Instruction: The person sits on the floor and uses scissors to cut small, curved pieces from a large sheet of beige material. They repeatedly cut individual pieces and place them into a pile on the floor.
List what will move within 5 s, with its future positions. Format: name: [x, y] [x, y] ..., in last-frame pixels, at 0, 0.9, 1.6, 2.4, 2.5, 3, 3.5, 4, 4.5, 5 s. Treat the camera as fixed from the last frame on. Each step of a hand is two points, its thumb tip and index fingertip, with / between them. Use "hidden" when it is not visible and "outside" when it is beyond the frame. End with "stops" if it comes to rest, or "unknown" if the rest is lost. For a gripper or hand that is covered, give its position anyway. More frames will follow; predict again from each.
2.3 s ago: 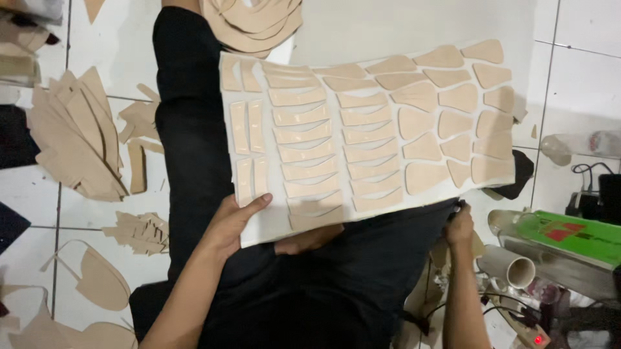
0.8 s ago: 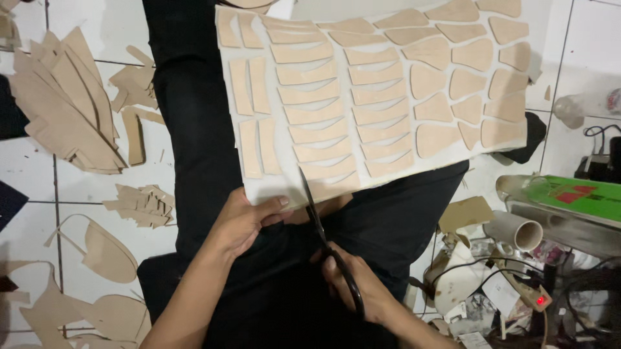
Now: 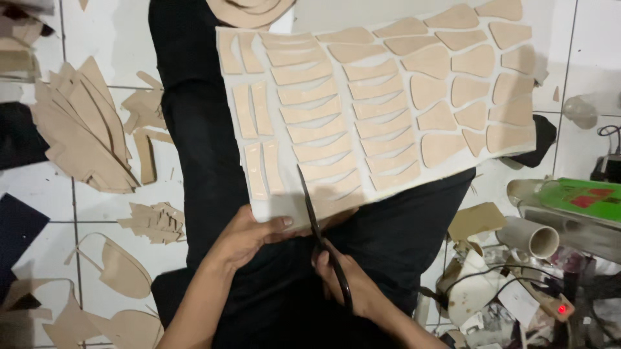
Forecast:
large white sheet with beige curved shapes: [376, 109] [379, 121] [380, 117] [383, 110] [383, 112] [381, 107] [385, 106] [400, 101] stops
black scissors: [321, 238] [325, 238] [311, 209] [294, 155] [293, 154] [280, 119] [272, 98] [278, 95] [440, 121] [354, 233]
white strip piece with beige curves: hidden hidden hidden hidden hidden hidden hidden [252, 136] [338, 170] [342, 147]
left hand: [290, 221]/[294, 201] [290, 205]/[293, 195] [278, 168]/[279, 163] [265, 128]/[262, 129] [264, 129]/[262, 131] [265, 125]/[262, 128] [264, 127]/[262, 129] [251, 144]/[256, 127] [258, 139]/[249, 118] [289, 148]/[274, 127]
right hand: [319, 251]/[314, 269] [319, 243]/[310, 260] [305, 224]/[295, 213] [288, 155]/[293, 191] [288, 153]/[293, 190] [277, 114]/[286, 169] [269, 79]/[275, 147] [270, 94]/[280, 132] [419, 184]/[419, 148] [356, 245]/[336, 243]

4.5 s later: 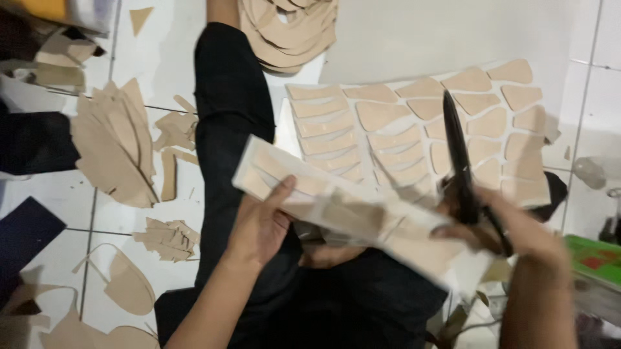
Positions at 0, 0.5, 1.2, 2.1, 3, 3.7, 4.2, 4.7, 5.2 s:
black scissors: [464, 179] [372, 280] [337, 263] [370, 268] [384, 266] [397, 294] [380, 281] [376, 273] [374, 258]
small white card with two beige curves: hidden hidden hidden [304, 154] [230, 159] stops
white strip piece with beige curves: [359, 213] [366, 192] [367, 200] [398, 200] [398, 200] [407, 198] [369, 217] [365, 216] [386, 199]
left hand: [291, 181]/[283, 159] [316, 190]/[303, 166] [320, 204]/[305, 190] [320, 168]/[312, 156] [225, 165]/[217, 153] [373, 208]/[373, 184] [361, 227]/[351, 224] [361, 229]/[357, 228] [348, 233]/[318, 218]
right hand: [440, 237]/[440, 202] [376, 293]/[353, 286] [341, 272]/[320, 275] [377, 296]/[349, 286] [385, 291]/[365, 285] [398, 315]/[379, 304] [390, 305]/[369, 283] [371, 288]/[372, 297] [376, 255]/[369, 274]

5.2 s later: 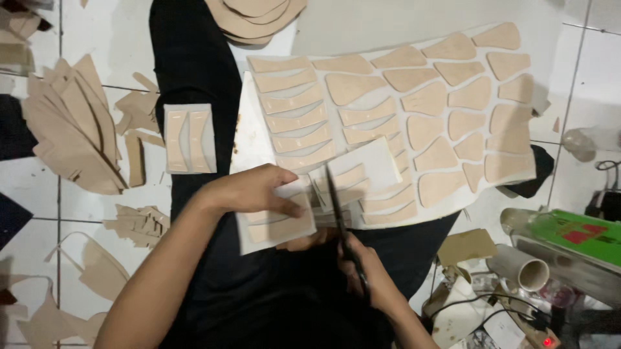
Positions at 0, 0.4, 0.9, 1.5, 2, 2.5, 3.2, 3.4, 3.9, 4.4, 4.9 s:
black scissors: [343, 238] [358, 215] [348, 231] [389, 250] [368, 270] [368, 261] [373, 254] [377, 248] [411, 210] [384, 212] [351, 244]
small white card with two beige curves: [277, 221] [277, 255] [256, 166] stops
white strip piece with beige curves: [357, 174] [357, 174] [357, 174] [369, 171] [350, 184] [343, 193] [347, 206] [341, 215] [338, 190] [301, 165] [316, 172]
left hand: [309, 213]/[278, 198] [292, 233]/[301, 210] [248, 168]/[227, 136] [361, 190]/[348, 157] [356, 191]/[335, 188] [355, 201]/[345, 198] [365, 215]/[372, 203] [369, 221]/[358, 217] [342, 163]/[322, 160] [314, 178]/[283, 142] [329, 182]/[325, 165]
right hand: [346, 235]/[339, 254] [305, 246]/[333, 244] [319, 241]/[335, 238] [365, 262]/[370, 266] [361, 287]/[350, 261] [372, 290]/[347, 258] [374, 285]/[361, 268] [382, 274]/[359, 250] [368, 229]/[375, 221] [375, 231]/[356, 215] [360, 284]/[325, 232]

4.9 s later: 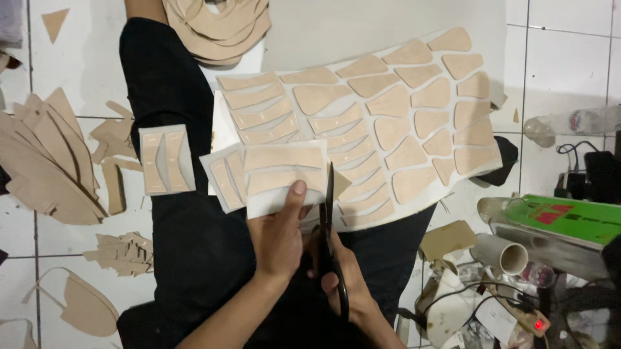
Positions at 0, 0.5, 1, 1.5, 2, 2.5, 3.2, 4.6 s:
black scissors: [327, 242] [340, 240] [349, 243] [388, 222] [358, 219] [365, 212] [366, 200] [321, 272]
small white card with two beige curves: [225, 177] [225, 177] [225, 177] [225, 177] [225, 177] [223, 183] [233, 178] [263, 247]
white strip piece with beige curves: [286, 177] [304, 189] [316, 197] [317, 203] [294, 238] [301, 209] [323, 173] [323, 173]
left hand: [299, 185]/[294, 170] [314, 197]/[314, 199] [327, 205]/[323, 198] [321, 215]/[319, 195] [292, 244]/[296, 230] [238, 202]/[223, 210] [234, 187]/[232, 178] [286, 239]/[291, 241]
right hand: [335, 277]/[304, 236] [345, 279]/[320, 259] [356, 273]/[321, 248] [381, 241]/[361, 241] [314, 241]/[334, 236] [314, 233]/[340, 230] [334, 202]/[349, 204] [313, 284]/[309, 289]

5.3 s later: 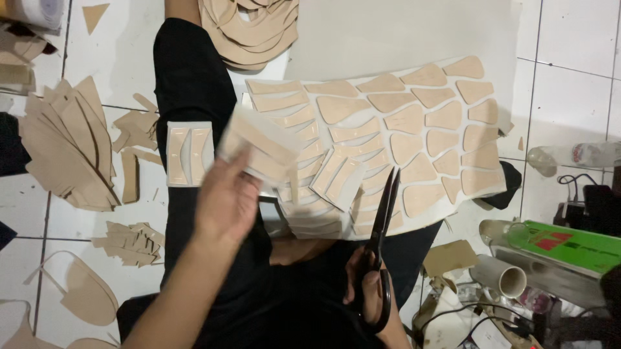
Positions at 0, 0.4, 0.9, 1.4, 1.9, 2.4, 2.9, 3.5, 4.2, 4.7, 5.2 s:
black scissors: [376, 247] [378, 213] [336, 252] [340, 253] [384, 241] [388, 246] [382, 258] [427, 255] [423, 260] [464, 247] [406, 230]
small white card with two beige curves: [260, 147] [301, 195] [292, 185] [299, 186] [136, 110] [124, 66] stops
white strip piece with beige curves: [338, 178] [338, 178] [338, 178] [338, 178] [338, 178] [338, 178] [348, 180] [373, 250] [369, 258] [387, 253] [218, 185]
left hand: [245, 150]/[249, 131] [302, 206]/[302, 178] [303, 193]/[295, 169] [309, 194]/[299, 165] [119, 117]/[106, 114] [194, 118]/[190, 102] [353, 179]/[329, 182] [305, 186]/[294, 163] [345, 210]/[357, 174] [317, 296]/[300, 238] [208, 193]/[210, 170]
right hand: [372, 267]/[344, 262] [368, 224]/[340, 221] [343, 280]/[316, 243] [336, 274]/[330, 281] [381, 245]/[363, 258] [382, 251]/[369, 258] [378, 262]/[363, 269] [389, 255]/[405, 261] [386, 261]/[402, 273] [411, 256]/[428, 256] [386, 248]/[396, 234]

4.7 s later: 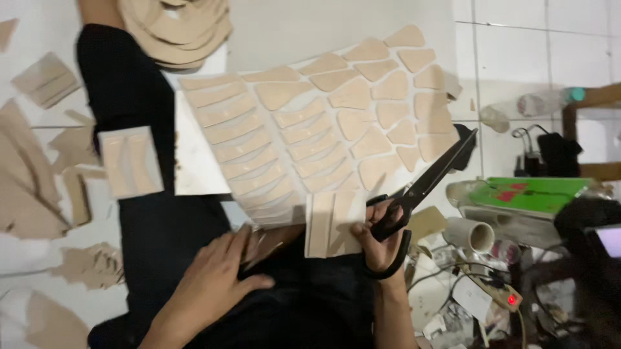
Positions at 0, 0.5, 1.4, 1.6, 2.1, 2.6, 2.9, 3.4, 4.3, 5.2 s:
large white sheet with beige curved shapes: [325, 128] [325, 128] [325, 128] [315, 125] [317, 128] [321, 135] [313, 140] [307, 134] [303, 152] [302, 151]
black scissors: [403, 204] [358, 200] [383, 222] [382, 219] [381, 235] [385, 233] [387, 243] [347, 292] [323, 295] [307, 277]
white strip piece with beige curves: [336, 224] [148, 185] [21, 79] [21, 79] [21, 79] [21, 79] [21, 79] hidden hidden hidden
left hand: [272, 279]/[250, 225] [127, 193]/[132, 170] [153, 209]/[172, 203] [250, 215]/[247, 196] [274, 239]/[280, 228] [262, 224]/[266, 205] [266, 217]/[235, 246] [259, 229]/[257, 213] [260, 256]/[266, 227] [263, 259]/[267, 229]
right hand: [356, 222]/[373, 219] [341, 221]/[350, 206] [364, 231]/[369, 234] [365, 230]/[372, 234] [367, 236]/[373, 238] [368, 237]/[375, 233] [374, 243]/[378, 247] [339, 310]/[336, 306] [328, 316]/[318, 311] [305, 290]/[310, 308]

